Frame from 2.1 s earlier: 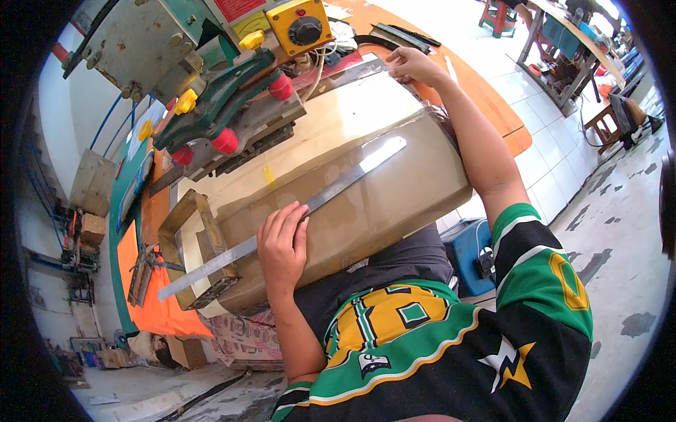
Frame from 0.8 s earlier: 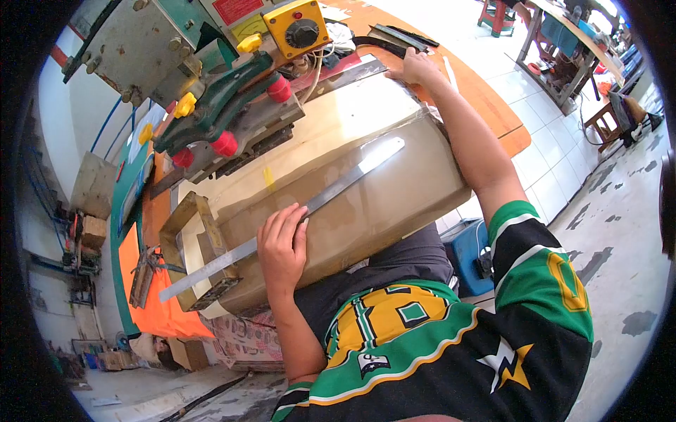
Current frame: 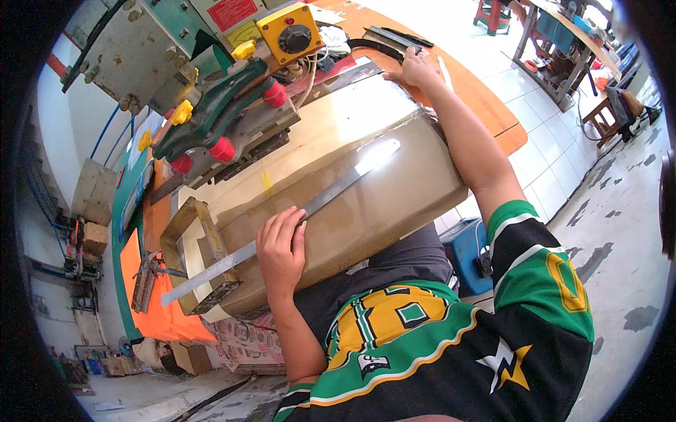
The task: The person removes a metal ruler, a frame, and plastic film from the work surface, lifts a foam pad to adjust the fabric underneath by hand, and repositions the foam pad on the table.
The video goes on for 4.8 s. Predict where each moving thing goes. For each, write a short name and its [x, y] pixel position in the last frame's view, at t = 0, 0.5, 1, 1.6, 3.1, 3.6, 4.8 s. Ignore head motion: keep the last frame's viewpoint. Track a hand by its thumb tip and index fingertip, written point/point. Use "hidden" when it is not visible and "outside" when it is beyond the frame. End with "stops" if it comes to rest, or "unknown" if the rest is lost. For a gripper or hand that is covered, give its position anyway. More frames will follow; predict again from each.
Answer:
right hand: [380, 78]/[411, 52] [388, 87]/[409, 56] [380, 69]/[408, 55] [374, 85]/[404, 55] [385, 70]/[395, 68] [379, 65]/[386, 62] [380, 68]/[387, 67]

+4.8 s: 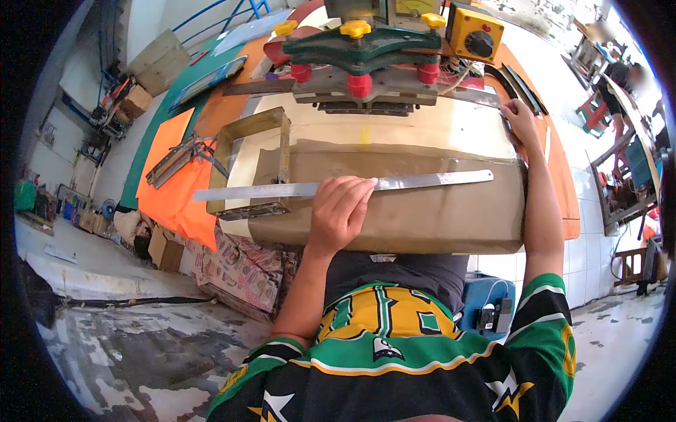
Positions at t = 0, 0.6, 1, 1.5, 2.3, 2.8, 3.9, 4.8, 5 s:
long steel ruler: [346, 187] [346, 187] [346, 187] [346, 187] [346, 187] [346, 187] [346, 187] [420, 38] [535, 106]
left hand: [367, 192]/[374, 183] [247, 222]/[244, 213] [265, 215]/[255, 206] [319, 210]/[317, 197] [362, 214]/[363, 192] [364, 214]/[367, 189] [368, 217]/[366, 183] [363, 244]/[348, 198] [327, 234]/[312, 196]
right hand: [503, 106]/[508, 109] [501, 108]/[506, 109] [501, 106]/[507, 109] [507, 101]/[508, 108] [510, 99]/[510, 110] [512, 100]/[511, 111] [503, 112]/[514, 120] [528, 196]/[523, 176] [560, 188]/[550, 167]

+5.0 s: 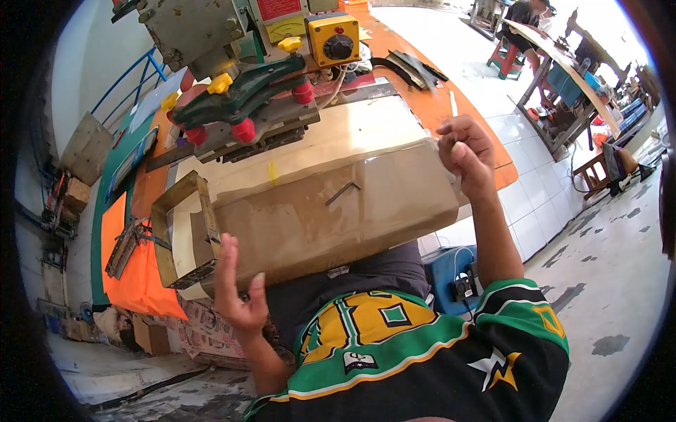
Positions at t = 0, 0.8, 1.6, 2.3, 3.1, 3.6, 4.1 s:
long steel ruler: [425, 78] [456, 78] [442, 92] stops
rectangular metal frame: [189, 230] [189, 230] [185, 232] [135, 237] [127, 242] stops
left hand: [254, 273]/[229, 246] [168, 306]/[156, 298] [221, 266]/[203, 264] [115, 271]/[114, 266] [96, 274]/[106, 275] [98, 272]/[109, 275] [100, 272]/[112, 275]
right hand: [456, 147]/[441, 131] [478, 106]/[483, 100] [467, 118]/[471, 114] stops

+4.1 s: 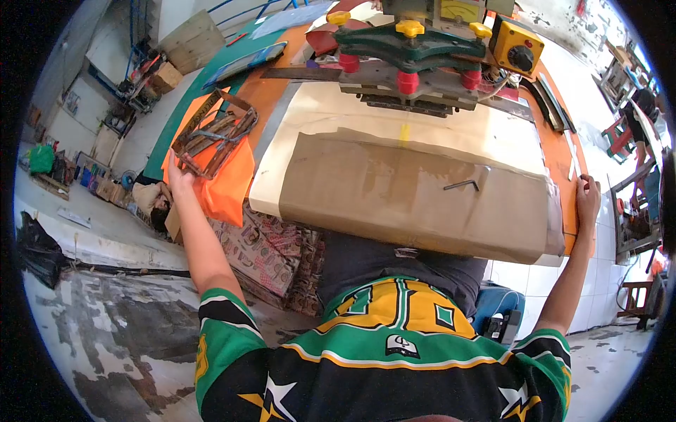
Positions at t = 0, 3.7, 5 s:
black hex key: [463, 184] [463, 184] [500, 178]
left hand: [169, 147]/[180, 155] outside [377, 227]/[362, 194]
right hand: [581, 178]/[584, 177] [585, 180]/[584, 180] [507, 188]/[503, 176]

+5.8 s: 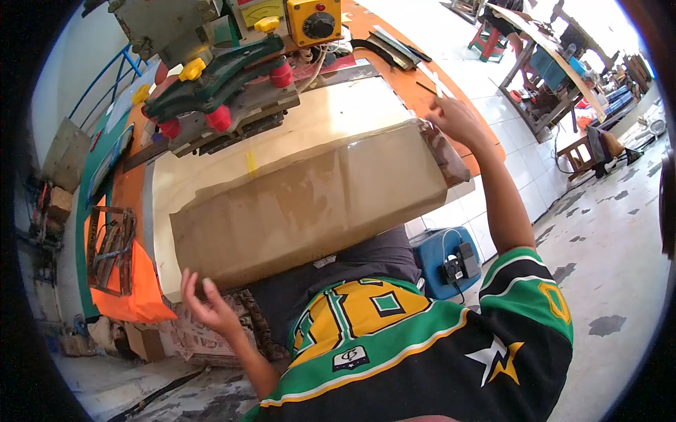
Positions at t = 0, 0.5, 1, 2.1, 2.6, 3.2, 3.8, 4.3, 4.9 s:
translucent brown plastic film: [312, 205] [308, 215] [288, 237] [51, 219] [105, 179] [98, 197] stops
cream foam pad: [287, 154] [287, 154] [287, 154] [287, 154] [287, 154] [293, 189] [285, 147] [269, 123] [265, 110]
left hand: [212, 280]/[196, 273] [183, 293]/[188, 294] [158, 332]/[146, 309] unknown
right hand: [429, 117]/[436, 114] [422, 146]/[434, 137] [420, 144]/[414, 143] [421, 138]/[420, 144] [431, 126]/[435, 130] [433, 131]/[438, 149] [450, 128]/[440, 122] [385, 224]/[370, 196] [368, 234]/[329, 216]

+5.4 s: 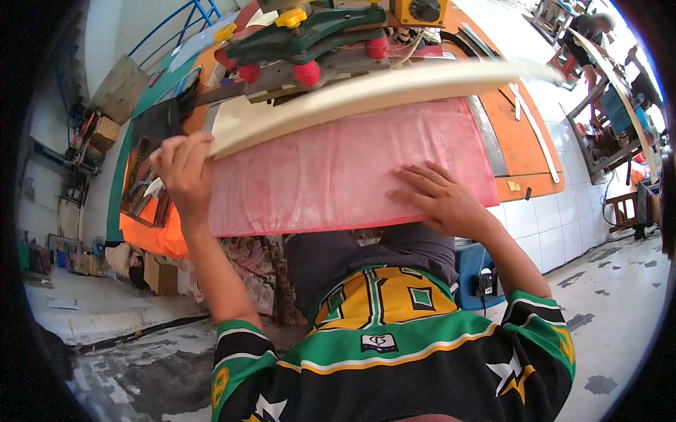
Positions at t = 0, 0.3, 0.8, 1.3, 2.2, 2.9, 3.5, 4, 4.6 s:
cream foam pad: [343, 100] [351, 153] [345, 136] [345, 151] [352, 73] [367, 59] [356, 62] [351, 68] [353, 77]
pink fabric sheet: [349, 169] [349, 169] [349, 169] [342, 218] [349, 101] [344, 94] [341, 95] [357, 95] [385, 105]
left hand: [210, 144]/[205, 142] [224, 204]/[226, 195] [198, 181]/[203, 164] [194, 181]/[205, 159] [248, 128]/[239, 117] [238, 84]/[240, 72] [240, 87]/[244, 78] [242, 96]/[246, 85] [249, 99]/[247, 88]
right hand: [424, 217]/[394, 192] [425, 219]/[413, 198] [426, 216]/[395, 190] [422, 215]/[417, 193] [415, 84]/[411, 71] [384, 127]/[371, 108] [377, 118]/[357, 105] [363, 120]/[336, 101] [336, 118]/[333, 106]

